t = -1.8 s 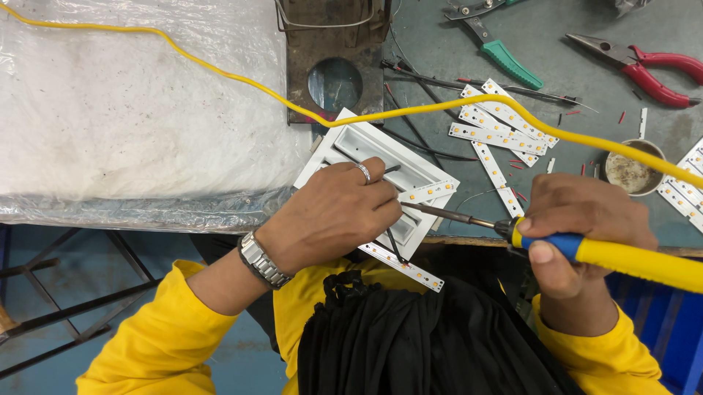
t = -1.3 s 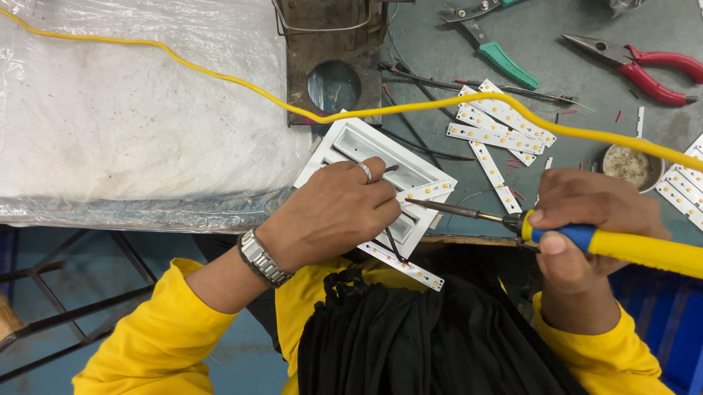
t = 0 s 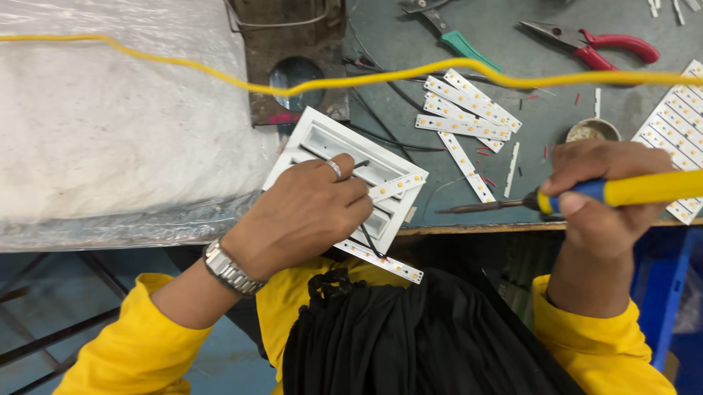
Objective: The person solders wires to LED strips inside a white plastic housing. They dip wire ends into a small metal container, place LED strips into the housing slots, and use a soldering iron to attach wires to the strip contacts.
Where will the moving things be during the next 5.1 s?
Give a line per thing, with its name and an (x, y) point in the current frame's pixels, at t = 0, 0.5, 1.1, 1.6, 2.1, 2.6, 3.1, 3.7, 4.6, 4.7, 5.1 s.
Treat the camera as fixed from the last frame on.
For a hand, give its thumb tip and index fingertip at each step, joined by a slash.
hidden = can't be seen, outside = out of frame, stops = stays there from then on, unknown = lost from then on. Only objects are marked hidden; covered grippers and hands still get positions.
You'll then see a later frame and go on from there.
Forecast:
yellow and blue soldering iron: (604, 193) (563, 224) (572, 224) (572, 226) (572, 193) (538, 198) (541, 199) (532, 207) (572, 141) (569, 139) (535, 102)
white LED strip: (395, 187) (395, 188) (396, 187) (395, 187) (397, 184) (398, 184) (398, 185) (398, 183) (393, 175) (393, 154) (376, 117)
left hand: (352, 214)/(344, 213) (350, 216)/(344, 214) (350, 216)/(344, 214) (350, 216)/(344, 214) (354, 213)/(345, 212) (355, 213)/(347, 212) (355, 212)/(347, 213) (355, 212)/(346, 213) (360, 200)/(356, 194) (357, 182)/(354, 177) (352, 142)/(337, 148)
right hand: (569, 200)/(563, 186) (525, 220)/(525, 210) (533, 220)/(533, 210) (536, 224)/(541, 217) (537, 195)/(534, 179) (501, 198)/(497, 184) (504, 198)/(502, 184) (494, 205)/(493, 190) (542, 164)/(555, 99) (535, 163)/(556, 88) (514, 105)/(531, 56)

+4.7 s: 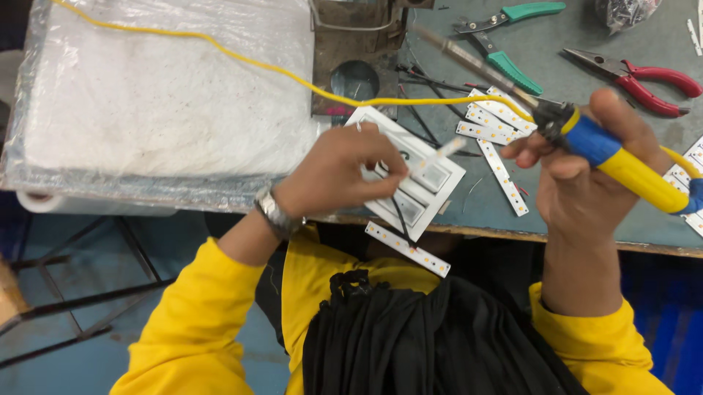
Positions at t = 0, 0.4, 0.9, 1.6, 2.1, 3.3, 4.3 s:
yellow and blue soldering iron: (610, 156) (579, 118) (502, 135) (517, 176) (479, 185) (491, 201) (486, 196)
white LED strip: (435, 158) (424, 122) (424, 130) (420, 178) (417, 183) (422, 197) (419, 198)
left hand: (397, 180)/(395, 175) (398, 142)/(384, 147) (413, 119)/(392, 125) (391, 176)/(383, 171) (397, 188)/(388, 183) (402, 203)/(398, 198) (402, 198)/(391, 194)
right hand: (574, 176)/(600, 109) (559, 119)/(579, 77) (437, 134)/(503, 107) (447, 171)/(517, 152) (426, 188)/(467, 160) (431, 207)/(481, 170) (429, 207)/(474, 168)

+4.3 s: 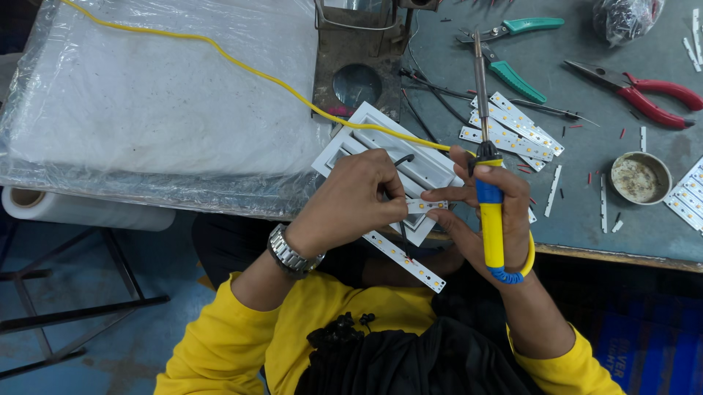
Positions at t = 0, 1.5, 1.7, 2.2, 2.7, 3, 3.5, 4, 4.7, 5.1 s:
yellow and blue soldering iron: (491, 204) (629, 189) (631, 175) (638, 109) (614, 183) (585, 206) (571, 209) (556, 218) (567, 226) (637, 229)
white LED strip: (421, 206) (422, 203) (427, 198) (437, 184) (428, 193) (426, 198) (424, 198) (423, 199) (411, 201) (408, 205)
left hand: (403, 206)/(391, 202) (400, 204)/(388, 197) (406, 198)/(392, 193) (416, 179)/(399, 175) (406, 190)/(393, 186) (406, 193)/(392, 187) (403, 193)/(389, 187) (402, 193)/(388, 186) (391, 200)/(379, 193) (389, 199)/(375, 194)
right hand: (431, 218)/(478, 174) (664, 198)/(622, 166) (662, 166)/(616, 167) (641, 128)/(656, 139) (585, 164)/(589, 173) (551, 188)/(559, 191) (535, 193)/(545, 198) (520, 203)/(533, 199) (531, 209)/(539, 204) (591, 210)/(607, 214)

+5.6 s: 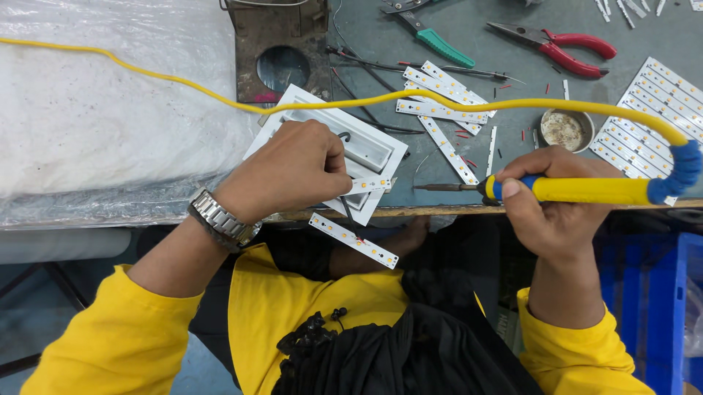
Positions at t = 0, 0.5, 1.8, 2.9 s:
yellow and blue soldering iron: (536, 189) (566, 190) (511, 162) (506, 164)
left hand: (342, 178)/(330, 178) (341, 181)/(329, 179) (354, 169)/(340, 163) (356, 170)/(339, 162)
right hand: (506, 178)/(513, 176) (540, 180)/(542, 179) (477, 156)/(484, 152) (469, 157)/(483, 155)

